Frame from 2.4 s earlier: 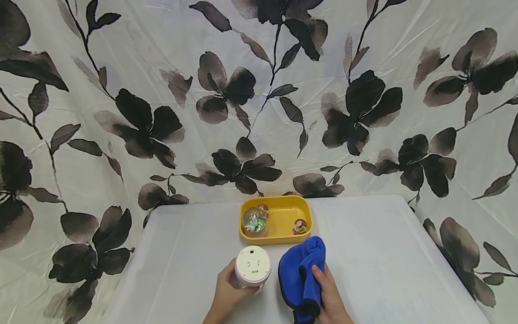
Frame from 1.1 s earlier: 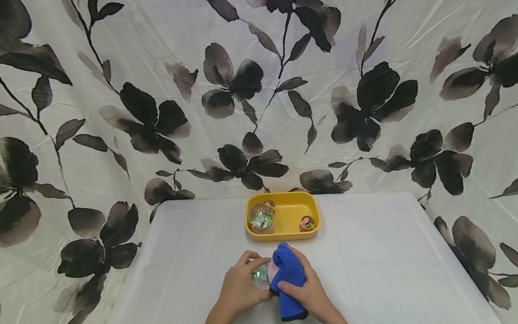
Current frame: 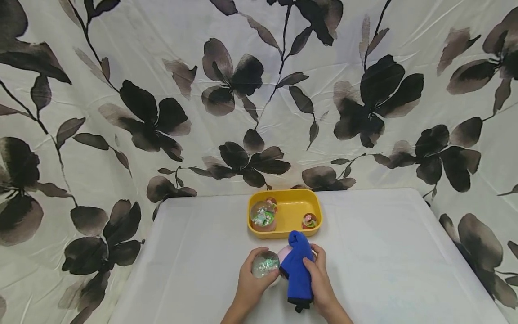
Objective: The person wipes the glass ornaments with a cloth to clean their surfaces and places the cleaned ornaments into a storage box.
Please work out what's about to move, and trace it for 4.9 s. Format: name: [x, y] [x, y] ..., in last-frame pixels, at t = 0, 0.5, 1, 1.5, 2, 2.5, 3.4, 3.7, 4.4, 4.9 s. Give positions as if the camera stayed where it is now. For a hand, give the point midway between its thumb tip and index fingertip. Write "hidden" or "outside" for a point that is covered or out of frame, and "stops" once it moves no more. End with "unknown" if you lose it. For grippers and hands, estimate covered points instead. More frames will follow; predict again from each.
glass snow globe with pink base: [275, 263] [275, 271] [274, 278] [268, 270] [269, 260] [272, 257] [272, 278] [272, 275] [270, 263] [269, 261]
blue cloth with black trim: [298, 267] [296, 275] [301, 280] [294, 268] [298, 260] [301, 258] [295, 271] [296, 265] [296, 257] [295, 259]
left hand: [267, 255] [273, 265] [268, 268] [257, 255] [257, 249] [263, 253] [268, 267] [263, 260] [257, 252] [258, 250]
right hand: [296, 245] [283, 254] [285, 255] [285, 248] [290, 244] [289, 246] [279, 259] [285, 254] [293, 249] [288, 254]

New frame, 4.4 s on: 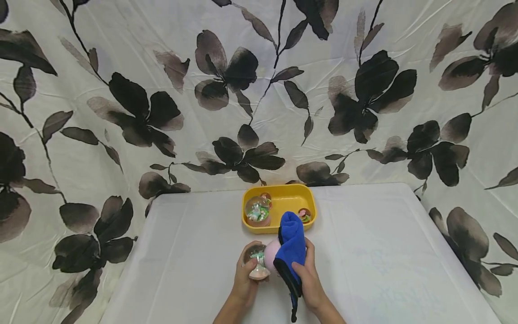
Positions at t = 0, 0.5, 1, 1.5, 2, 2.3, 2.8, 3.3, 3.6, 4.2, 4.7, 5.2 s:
glass snow globe with pink base: [265, 258] [264, 256] [266, 255] [262, 262] [258, 255] [258, 252] [257, 253] [257, 267] [255, 261] [259, 248] [263, 246] [266, 220]
blue cloth with black trim: [291, 252] [290, 254] [290, 246] [285, 270] [281, 258] [280, 261] [280, 269] [286, 278] [288, 274] [284, 269] [294, 264] [302, 264]
left hand: [252, 247] [253, 246] [252, 245] [251, 255] [247, 244] [250, 244] [252, 249] [254, 259] [247, 249] [249, 243] [254, 242] [259, 214]
right hand: [288, 244] [282, 250] [280, 244] [280, 254] [274, 256] [273, 256] [270, 259] [272, 260] [274, 253] [279, 249] [287, 246] [296, 246]

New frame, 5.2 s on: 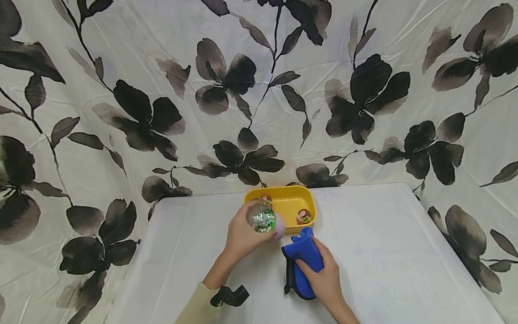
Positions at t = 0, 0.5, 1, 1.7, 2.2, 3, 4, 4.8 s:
glass snow globe with pink base: [266, 221] [278, 201] [284, 193] [291, 198] [292, 199] stops
blue cloth with black trim: [303, 264] [312, 273] [316, 275] [320, 275] [321, 274] [324, 270] [370, 241] [379, 225]
left hand: [260, 215] [275, 193] [283, 185] [286, 190] [287, 192] [284, 191] [267, 258] [253, 279]
right hand: [296, 246] [303, 252] [310, 255] [313, 259] [313, 261] [316, 260] [364, 222] [371, 211]

